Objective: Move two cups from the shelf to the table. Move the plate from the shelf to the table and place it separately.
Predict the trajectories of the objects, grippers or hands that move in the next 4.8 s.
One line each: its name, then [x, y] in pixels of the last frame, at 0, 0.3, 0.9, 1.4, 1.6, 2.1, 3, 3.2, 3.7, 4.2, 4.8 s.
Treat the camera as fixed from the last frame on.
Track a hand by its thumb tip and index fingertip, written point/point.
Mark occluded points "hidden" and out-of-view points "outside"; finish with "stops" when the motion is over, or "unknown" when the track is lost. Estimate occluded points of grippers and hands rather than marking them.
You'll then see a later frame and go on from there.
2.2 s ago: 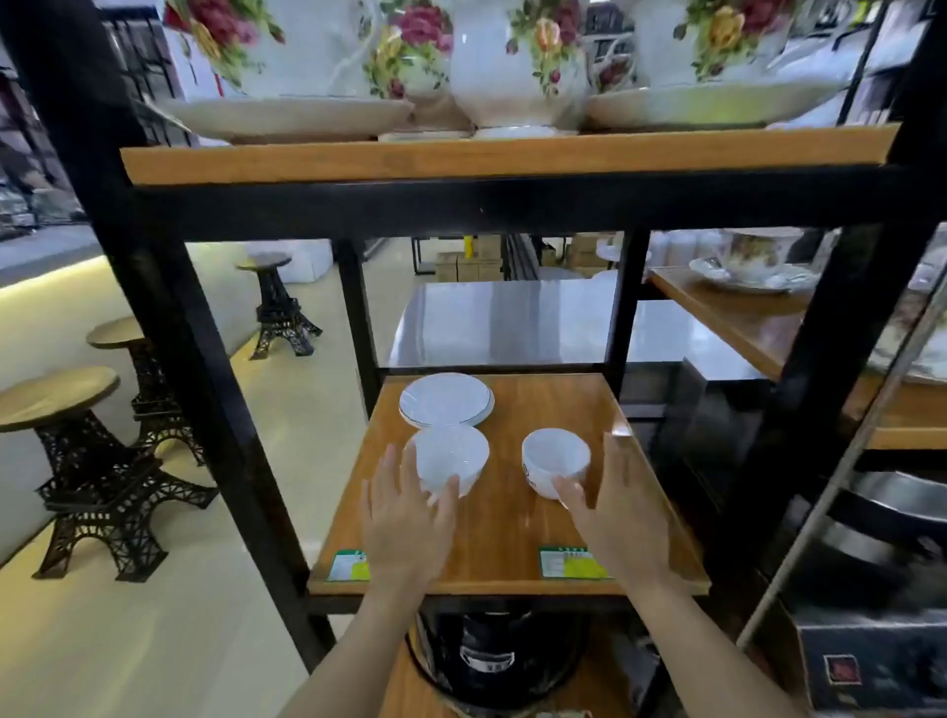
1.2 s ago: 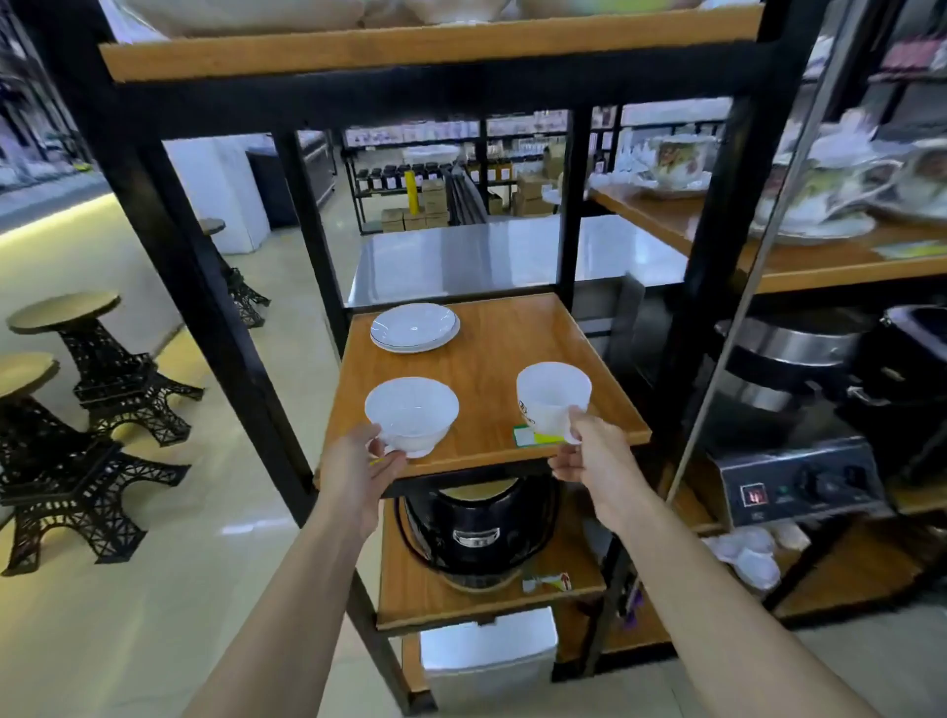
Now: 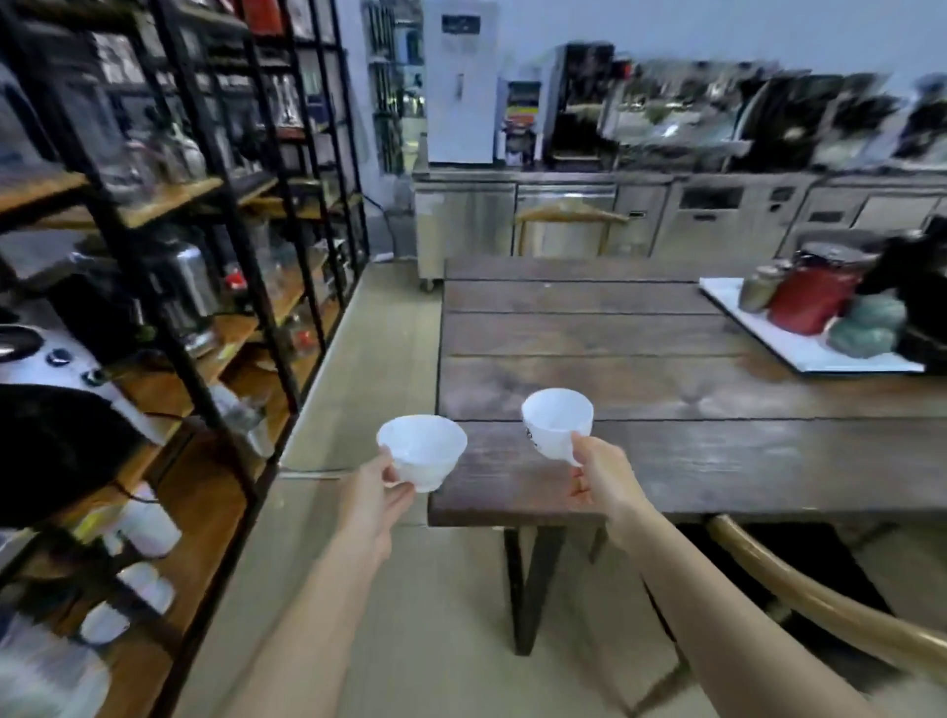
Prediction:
wide white teacup: [422, 449] [521, 416] [556, 361] [564, 366] stops
small white cup with dark logo: [558, 422] [641, 411] [650, 372] [657, 377] [656, 378] [661, 372] hidden hidden hidden hidden hidden
left hand: [396, 459]/[396, 470] [502, 410]/[505, 420] [541, 372]/[547, 374] [555, 389]/[569, 397] [559, 388]/[569, 400] [541, 384]/[529, 392] unknown
right hand: [572, 436]/[560, 447] [653, 427]/[648, 438] [659, 384]/[655, 386] [662, 393]/[654, 397] [663, 390]/[656, 400] [658, 377]/[669, 385] outside unknown

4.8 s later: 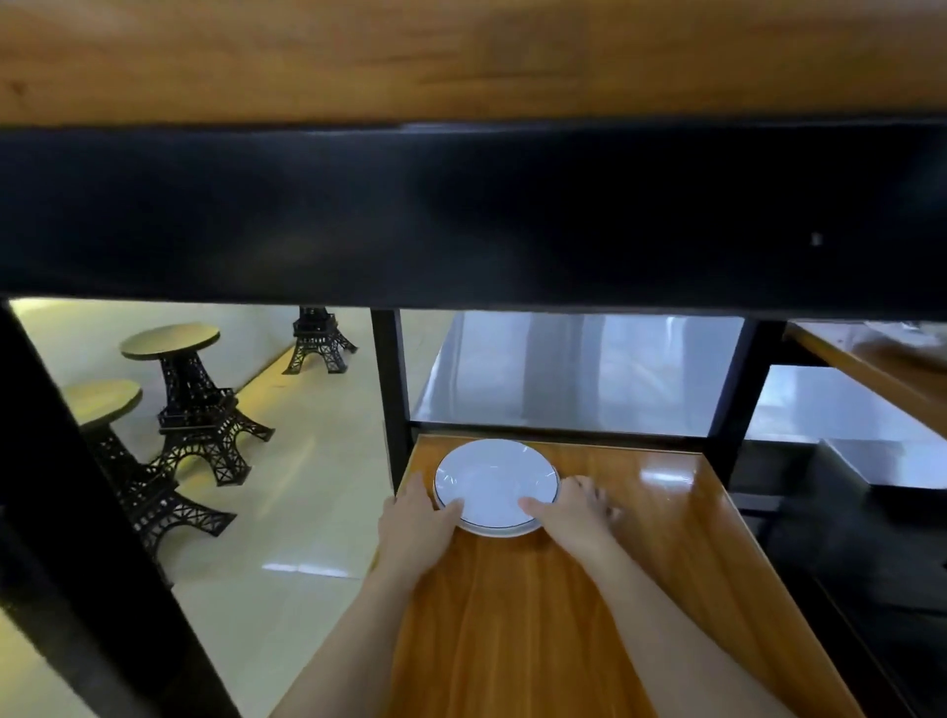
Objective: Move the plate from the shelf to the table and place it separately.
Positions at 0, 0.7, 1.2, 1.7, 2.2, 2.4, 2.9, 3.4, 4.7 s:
white saucer with dark rim: [496, 481] [522, 552] outside hidden hidden hidden hidden hidden hidden
plain white saucer: [497, 530] [521, 643] outside hidden hidden hidden hidden hidden hidden
left hand: [456, 497]/[431, 477] [488, 547]/[453, 541] outside unknown
right hand: [520, 490]/[558, 479] [550, 557]/[589, 524] outside unknown

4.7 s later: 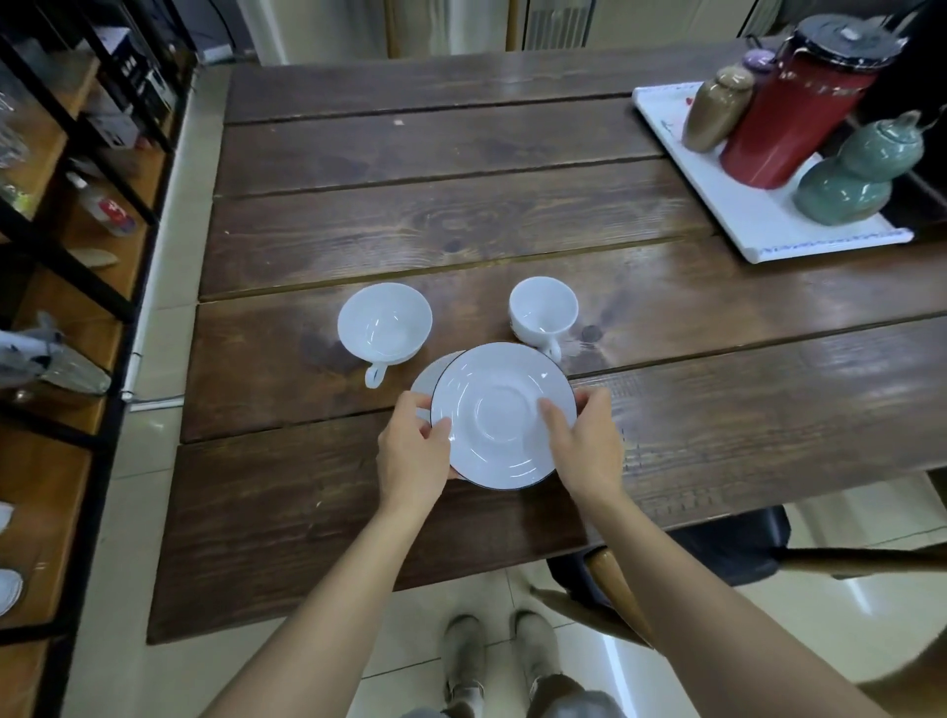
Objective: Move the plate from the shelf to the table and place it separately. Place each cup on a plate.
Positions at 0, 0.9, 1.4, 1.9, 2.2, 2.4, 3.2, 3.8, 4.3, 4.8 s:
wide white teacup: [385, 324] [385, 324] [385, 324] [385, 324] [385, 324] [385, 324] [385, 324] [385, 324] [385, 325] [405, 310]
small white cup with dark logo: [543, 311] [543, 311] [543, 311] [537, 313] [545, 308] [583, 309] [650, 372] stops
white saucer with dark rim: [503, 415] [635, 389] stops
left hand: [441, 419]/[438, 403] [604, 414]/[583, 371] [548, 332]/[552, 331] [540, 341]/[505, 278] [550, 337]/[528, 284] [590, 343]/[564, 286] [650, 407]/[625, 344] [445, 330]/[400, 269] [373, 355]/[345, 302] [395, 347]/[372, 293]
right hand: [543, 397]/[568, 404] [669, 376]/[688, 382] [650, 324]/[664, 315] [556, 344]/[562, 272] [555, 335]/[543, 285] [588, 338]/[583, 289] [678, 399]/[663, 331] [517, 339]/[518, 274] [403, 368]/[385, 296] [409, 354]/[387, 266]

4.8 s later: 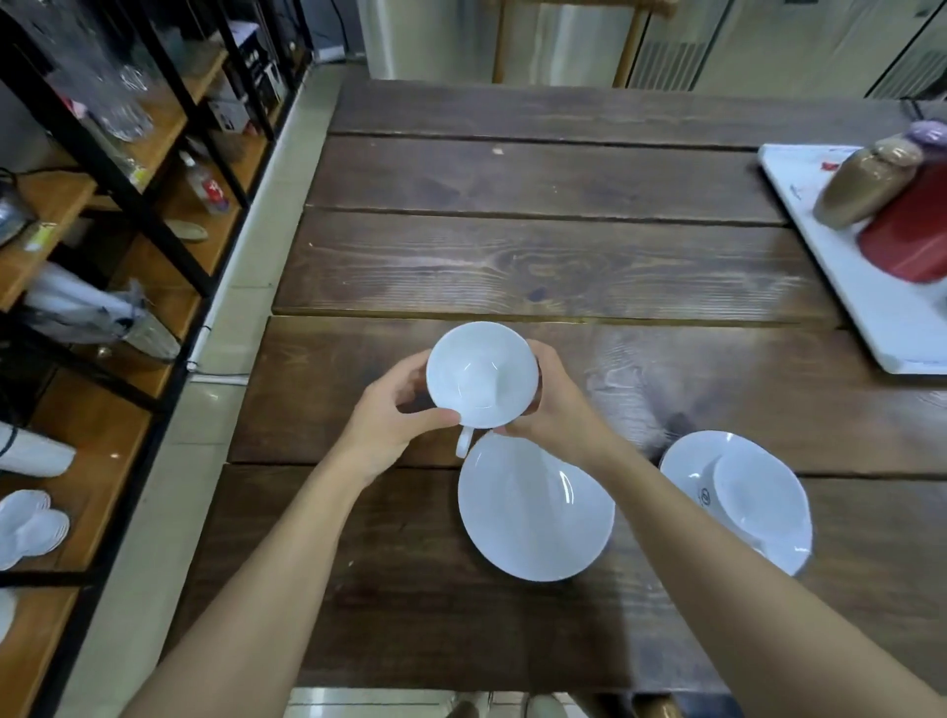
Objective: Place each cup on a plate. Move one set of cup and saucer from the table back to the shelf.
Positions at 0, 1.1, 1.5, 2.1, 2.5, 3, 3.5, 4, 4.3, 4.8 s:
wide white teacup: [482, 375] [538, 481] [535, 481] [361, 630] outside hidden hidden hidden hidden hidden
plain white saucer: [534, 503] [534, 503] [536, 517] [389, 670] outside hidden hidden hidden hidden hidden
left hand: [463, 409]/[449, 347] [503, 469]/[463, 434] [499, 471]/[484, 475] [284, 661]/[274, 617] unknown
right hand: [479, 426]/[477, 335] [596, 481]/[592, 445] [570, 473]/[573, 469] [416, 558]/[446, 528] outside unknown

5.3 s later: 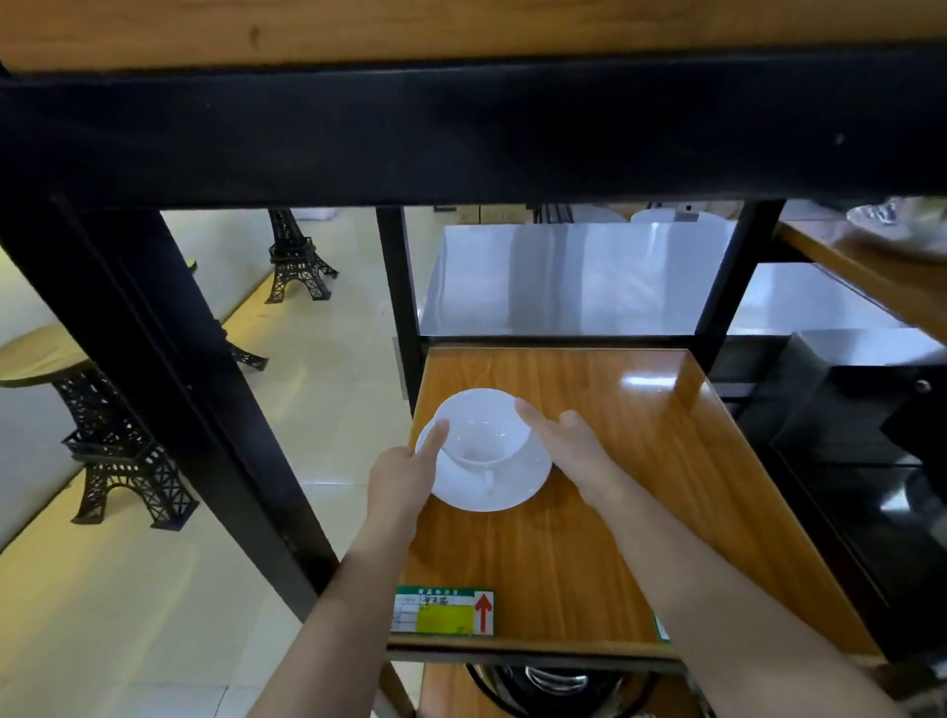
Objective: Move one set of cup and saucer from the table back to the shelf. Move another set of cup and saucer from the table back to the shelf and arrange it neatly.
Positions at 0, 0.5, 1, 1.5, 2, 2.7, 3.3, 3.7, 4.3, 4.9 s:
left hand: [444, 416]/[435, 470] [570, 515]/[506, 443] unknown
right hand: [514, 401]/[542, 420] [627, 541]/[686, 445] unknown

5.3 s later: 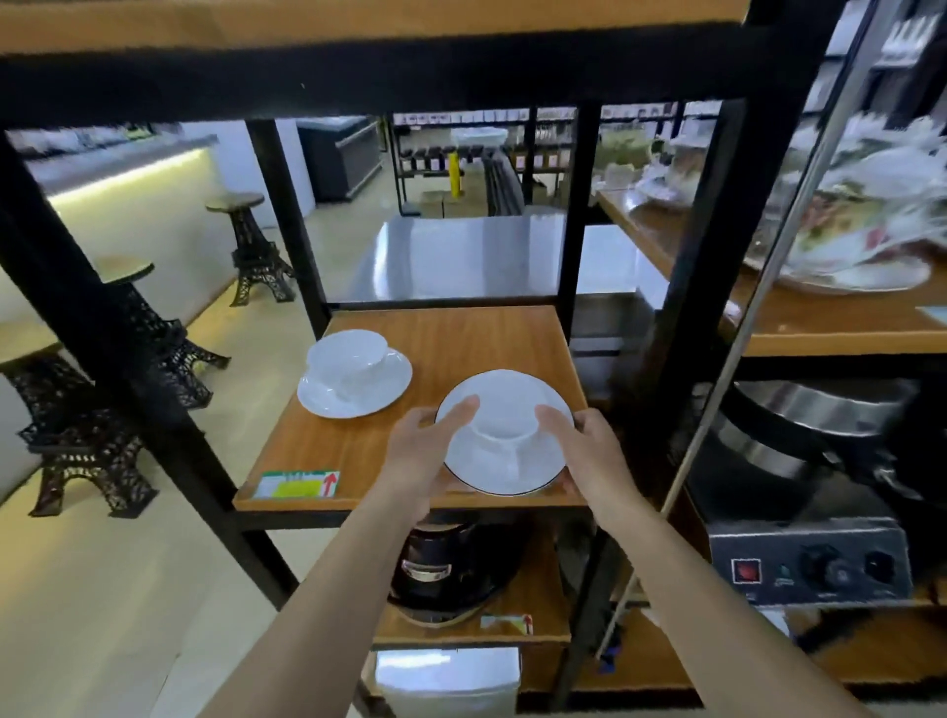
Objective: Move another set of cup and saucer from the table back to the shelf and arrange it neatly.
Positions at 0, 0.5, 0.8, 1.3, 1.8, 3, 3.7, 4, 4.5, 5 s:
small white cup with dark logo: [505, 410] [492, 342] [489, 338] [494, 347] stops
white saucer with dark rim: [505, 441] [495, 372] [491, 365] [493, 371] stops
left hand: [474, 393]/[452, 407] [473, 335]/[465, 352] [471, 331]/[464, 354] [475, 337]/[467, 362] [452, 335]/[440, 346] [379, 302]/[384, 296] [303, 356]/[314, 352] [310, 358]/[318, 351] [297, 374]/[283, 372] [309, 394]/[305, 385]
right hand: [536, 400]/[551, 415] [528, 342]/[544, 356] [520, 336]/[532, 352] [522, 347]/[529, 368] [531, 336]/[551, 346] [497, 312]/[501, 302] [381, 379]/[373, 342] [382, 379]/[377, 342] [398, 369]/[416, 361] [395, 386]/[400, 400]

